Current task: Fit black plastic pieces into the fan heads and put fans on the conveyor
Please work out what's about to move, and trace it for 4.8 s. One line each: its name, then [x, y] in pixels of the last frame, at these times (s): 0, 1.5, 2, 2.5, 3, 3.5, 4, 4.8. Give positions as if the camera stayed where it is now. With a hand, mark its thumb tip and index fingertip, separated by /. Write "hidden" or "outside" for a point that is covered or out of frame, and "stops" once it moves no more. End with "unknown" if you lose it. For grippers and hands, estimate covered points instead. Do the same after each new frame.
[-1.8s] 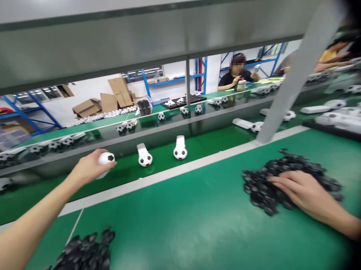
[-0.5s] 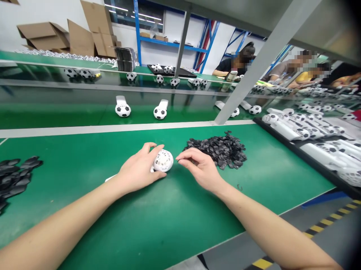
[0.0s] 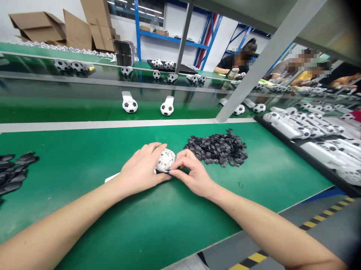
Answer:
white soccer-ball handheld fan: [157, 165] [151, 156] [151, 157] [152, 157] [153, 155] [155, 156] [155, 152] [157, 153]
black plastic pentagon piece: [168, 171] [154, 165] [154, 165] [154, 167] [155, 165] hidden hidden hidden
black plastic pentagon piece: hidden hidden [185, 160] [172, 167] [167, 166] [162, 171] [150, 165] [152, 168]
black plastic pentagon piece: hidden hidden hidden hidden hidden hidden [186, 144] [163, 166]
left hand: [171, 174]/[168, 147] [146, 159]/[168, 145] [150, 163]/[164, 145] [170, 178]/[167, 146] [168, 170]/[168, 153] [169, 178]/[170, 157] [154, 170]/[168, 156] [164, 178]/[170, 159]
right hand: [172, 171]/[171, 171] [185, 158]/[184, 157] [186, 161]/[186, 161] [176, 165]/[171, 168] [167, 168]/[164, 145] [188, 144]/[186, 144] [186, 148]/[185, 147] [168, 167]/[163, 170]

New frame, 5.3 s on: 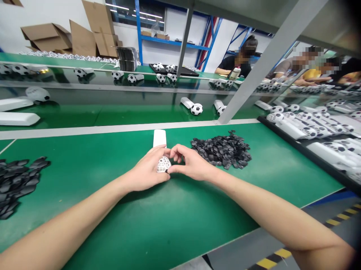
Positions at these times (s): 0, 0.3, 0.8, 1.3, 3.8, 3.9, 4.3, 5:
white soccer-ball handheld fan: [162, 156] [158, 150] [162, 156] [158, 155] [155, 92] stops
white soccer-ball handheld fan: [26, 99] [26, 99] [26, 99] [26, 99] hidden hidden hidden [153, 154]
black plastic pentagon piece: [168, 171] [157, 163] [145, 165] [145, 163] hidden hidden hidden hidden
black plastic pentagon piece: hidden [187, 160] [181, 161] [159, 165] hidden hidden hidden hidden
left hand: [168, 175]/[175, 156] [158, 170]/[162, 151] [154, 172]/[165, 151] [154, 173]/[161, 152] unknown
right hand: [169, 170]/[172, 160] [189, 160]/[188, 157] [185, 163]/[180, 163] [160, 166]/[159, 167] [211, 163]/[208, 164] [225, 163]/[223, 159] [259, 190]/[257, 182] [201, 172]/[196, 169]

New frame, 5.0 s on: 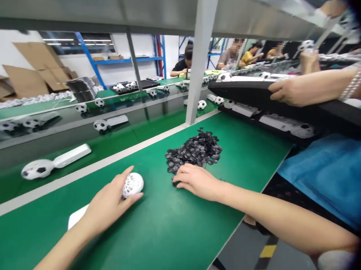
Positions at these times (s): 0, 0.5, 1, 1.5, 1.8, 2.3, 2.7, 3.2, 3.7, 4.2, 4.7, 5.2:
white soccer-ball handheld fan: [120, 194] [96, 212] [81, 217] [77, 216] [96, 211] [97, 202] [86, 207] [81, 208] [92, 197] [102, 192] [102, 198] [93, 203]
black plastic pentagon piece: [175, 183] [161, 183] [124, 203] [120, 202] [128, 203] [116, 205] [113, 206] [113, 206] [114, 205] [112, 206] hidden hidden
black plastic pentagon piece: hidden hidden hidden hidden hidden [168, 172] [133, 199] [124, 202] [127, 199] [125, 200] [124, 209] [106, 220]
left hand: [138, 191]/[131, 167] [132, 203]/[127, 176] [130, 203]/[122, 175] [129, 199]/[125, 177] [127, 203]/[125, 178] [112, 203]/[127, 178] [133, 208]/[128, 178] [132, 203]/[128, 180] [131, 202]/[129, 179] [131, 202]/[130, 182] [128, 212]/[129, 186] [124, 220]/[130, 188]
right hand: [178, 186]/[174, 184] [165, 185]/[161, 186] [126, 202]/[126, 203] [125, 200]/[117, 180] [141, 183]/[138, 178] [166, 173]/[167, 174] [134, 200]/[137, 200] [126, 201]/[119, 187] [129, 199]/[122, 182] [128, 201]/[123, 184] [168, 161]/[167, 161] [168, 161]/[168, 160]

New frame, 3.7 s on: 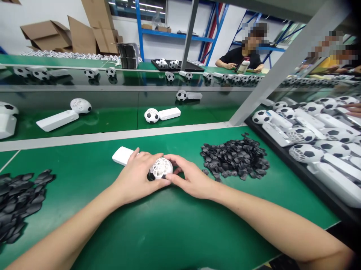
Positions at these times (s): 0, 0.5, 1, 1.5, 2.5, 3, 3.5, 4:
white soccer-ball handheld fan: [149, 164] [152, 162] [153, 168] [152, 169] [150, 164] [152, 165] [156, 168] [152, 168]
black plastic pentagon piece: [165, 176] [164, 177] [158, 184] [144, 188] hidden hidden hidden hidden
black plastic pentagon piece: hidden hidden hidden [205, 151] [158, 180] [157, 182] [138, 180] [138, 179]
left hand: [169, 181]/[166, 158] [168, 181]/[167, 161] [162, 188]/[166, 164] [160, 194]/[168, 167] [158, 185]/[164, 160] [162, 187]/[159, 165] [148, 185]/[155, 165] [146, 185]/[155, 164]
right hand: [167, 177]/[162, 158] [166, 179]/[163, 160] [205, 154]/[202, 154] [205, 155]/[205, 154] [157, 183]/[161, 174] [202, 144]/[201, 145] [209, 145]/[204, 144] [161, 176]/[155, 178]

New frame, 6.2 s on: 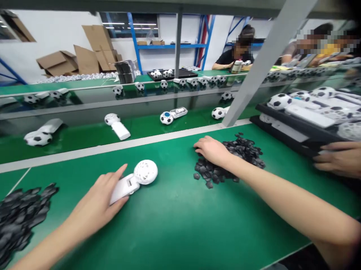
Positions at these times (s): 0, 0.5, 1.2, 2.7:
black plastic pentagon piece: hidden [179, 160] [151, 178] hidden
left hand: [128, 194]/[127, 166] [151, 182]/[149, 159] [154, 180]/[149, 160] [131, 183]/[150, 167]
right hand: [197, 149]/[195, 149] [181, 159]/[180, 159] [154, 178]/[156, 173] [208, 146]/[203, 146]

